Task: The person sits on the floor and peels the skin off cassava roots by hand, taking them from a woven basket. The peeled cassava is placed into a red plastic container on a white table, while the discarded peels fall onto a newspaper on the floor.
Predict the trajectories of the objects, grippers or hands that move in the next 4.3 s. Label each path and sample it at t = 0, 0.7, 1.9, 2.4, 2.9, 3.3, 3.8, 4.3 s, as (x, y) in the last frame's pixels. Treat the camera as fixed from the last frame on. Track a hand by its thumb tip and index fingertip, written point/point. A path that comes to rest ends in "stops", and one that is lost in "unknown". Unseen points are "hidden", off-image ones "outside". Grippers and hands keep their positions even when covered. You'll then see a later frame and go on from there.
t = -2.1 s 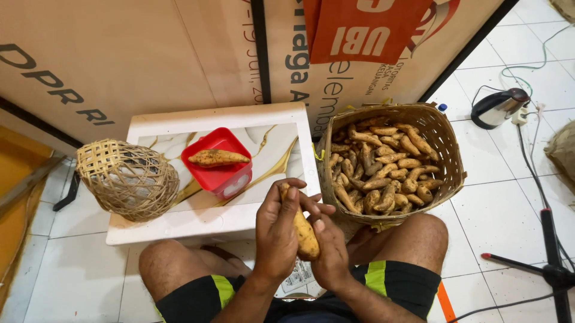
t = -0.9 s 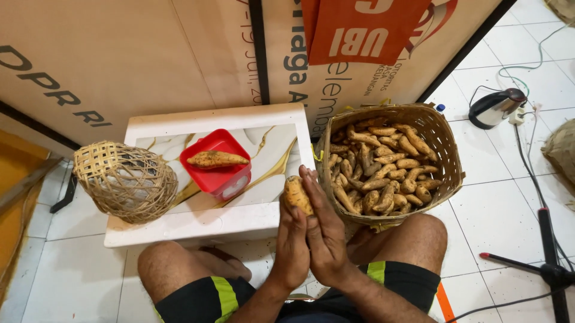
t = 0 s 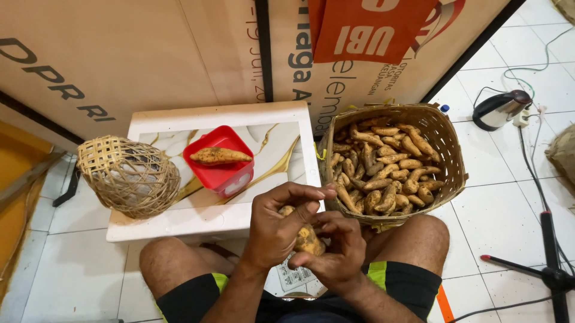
curved dirt-speckled cassava root: (303, 233) (298, 216) (293, 214) (299, 223) (310, 222) (319, 215) (321, 229) (309, 217)
left hand: (319, 208)/(323, 200) (322, 203)/(311, 204) (317, 203)/(307, 200) (284, 187)/(285, 205) (327, 221)/(325, 233) (305, 202)/(332, 225) (314, 211)/(337, 202) (301, 205)/(318, 220)
right hand: (295, 268)/(327, 229) (297, 229)/(311, 240) (295, 213)/(302, 224) (291, 243)/(297, 217) (321, 198)/(332, 208) (324, 183)/(330, 165) (322, 202)/(319, 200) (308, 221)/(314, 179)

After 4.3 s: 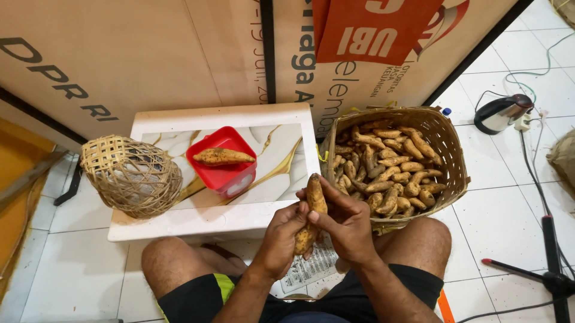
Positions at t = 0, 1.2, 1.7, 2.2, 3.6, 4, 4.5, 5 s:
curved dirt-speckled cassava root: (312, 215) (314, 210) (307, 207) (299, 202) (291, 223) (306, 224) (274, 230) (294, 237)
left hand: (304, 204)/(320, 219) (306, 207)/(322, 211) (284, 194)/(315, 210) (296, 205)/(312, 191) (271, 184)/(287, 187) (299, 206)/(314, 188) (258, 218)/(282, 167) (274, 206)/(285, 227)
right hand: (311, 220)/(317, 178) (315, 224)/(307, 183) (300, 234)/(301, 184) (314, 213)/(308, 182) (290, 249)/(298, 212) (291, 237)/(311, 204) (284, 247)/(282, 212) (312, 232)/(297, 259)

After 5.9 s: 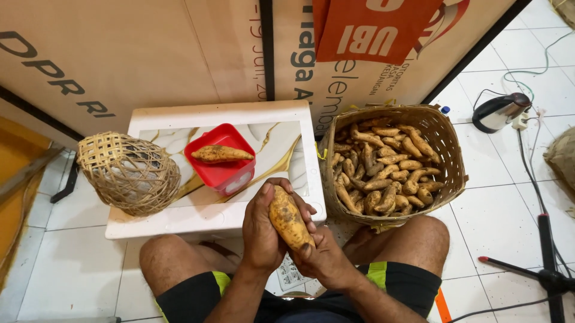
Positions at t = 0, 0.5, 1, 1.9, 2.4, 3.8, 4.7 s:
curved dirt-speckled cassava root: (288, 220) (284, 216) (313, 204) (283, 221) (340, 201) (286, 203) (295, 187)
left hand: (264, 185)/(289, 191) (269, 186)/(275, 177) (310, 212)/(330, 199) (259, 174)/(266, 176) (310, 211)/(326, 207) (293, 195)/(282, 173) (284, 194)/(300, 185)
right hand: (303, 248)/(309, 267) (302, 242)/(291, 233) (322, 200)/(312, 165) (309, 231)/(298, 214) (372, 178)/(363, 165) (290, 241)/(294, 210) (299, 213)/(301, 181)

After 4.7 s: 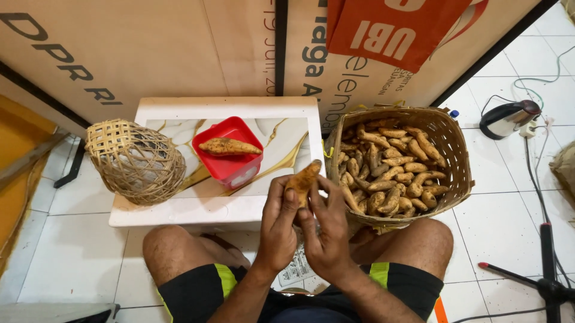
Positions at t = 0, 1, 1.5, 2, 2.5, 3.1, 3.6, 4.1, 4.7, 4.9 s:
curved dirt-speckled cassava root: (301, 185) (296, 202) (300, 205) (296, 223) (298, 214) (323, 193) (267, 175) (214, 174) (182, 153) (186, 159)
left hand: (289, 191)/(306, 183) (272, 167)/(296, 164) (272, 169)/(299, 165) (272, 169)/(287, 194) (279, 171)/(292, 187) (294, 192)/(306, 187) (266, 180)/(272, 157) (224, 172)/(218, 160) (216, 179)/(210, 171) (207, 184)/(202, 177)
right hand: (304, 211)/(308, 179) (325, 212)/(302, 200) (322, 201)/(315, 200) (298, 223)/(286, 220) (297, 218)/(286, 202) (316, 203)/(344, 176) (279, 216)/(286, 181) (254, 192)/(257, 178) (228, 159)/(223, 156) (229, 161)/(223, 158)

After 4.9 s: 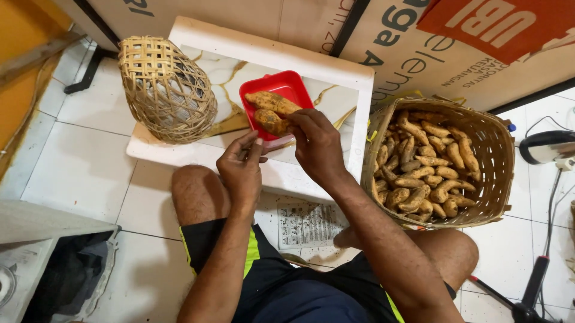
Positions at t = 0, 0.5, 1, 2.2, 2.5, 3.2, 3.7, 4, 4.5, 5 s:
curved dirt-speckled cassava root: (273, 122) (272, 126) (380, 170) stops
plump smooth orange cassava root: hidden hidden hidden hidden hidden (395, 109) (416, 210) (462, 235) (445, 275) (462, 250)
left hand: (258, 142)/(252, 132) (264, 142)/(252, 127) (255, 150)/(242, 139) (365, 200)/(384, 189) (370, 221)/(376, 216) (361, 215)/(370, 211) (431, 185)/(426, 169) (478, 235)/(489, 215) (484, 247)/(475, 243) (501, 244)/(477, 183)
right hand: (294, 125)/(289, 121) (276, 131)/(281, 117) (281, 143)/(292, 120) (375, 117)/(374, 111) (430, 59)/(432, 56) (410, 121)/(408, 128) (416, 251)/(415, 222) (443, 255)/(418, 256) (445, 283)/(406, 293) (473, 234)/(438, 265)

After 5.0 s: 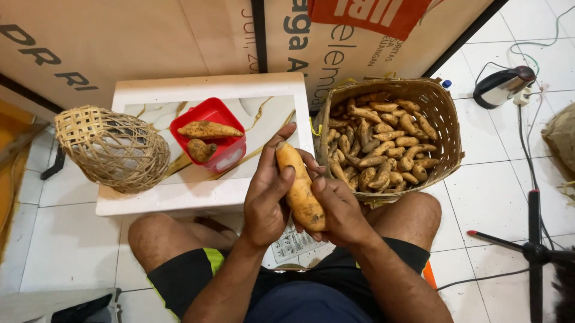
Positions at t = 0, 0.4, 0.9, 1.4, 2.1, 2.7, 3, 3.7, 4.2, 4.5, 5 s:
plump smooth orange cassava root: (301, 188) (301, 185) (301, 180) (299, 184) (314, 189) (306, 181) (311, 185) (306, 180) (300, 176) (305, 187) (310, 192)
left hand: (291, 168)/(293, 128) (310, 168)/(305, 131) (280, 140)/(309, 135) (274, 148)/(301, 151) (322, 173)/(316, 144) (286, 156)/(316, 153) (310, 163)/(320, 152) (299, 161)/(312, 142) (303, 166)/(293, 126) (294, 161)/(320, 157) (304, 168)/(322, 156)
right hand: (321, 175)/(305, 211) (320, 180)/(304, 205) (302, 198)/(292, 178) (302, 202)/(288, 192) (334, 178)/(298, 183) (327, 199)/(293, 187) (325, 195)/(296, 189) (313, 206)/(302, 174) (287, 217)/(307, 181) (299, 214)/(296, 164) (316, 189)/(295, 161)

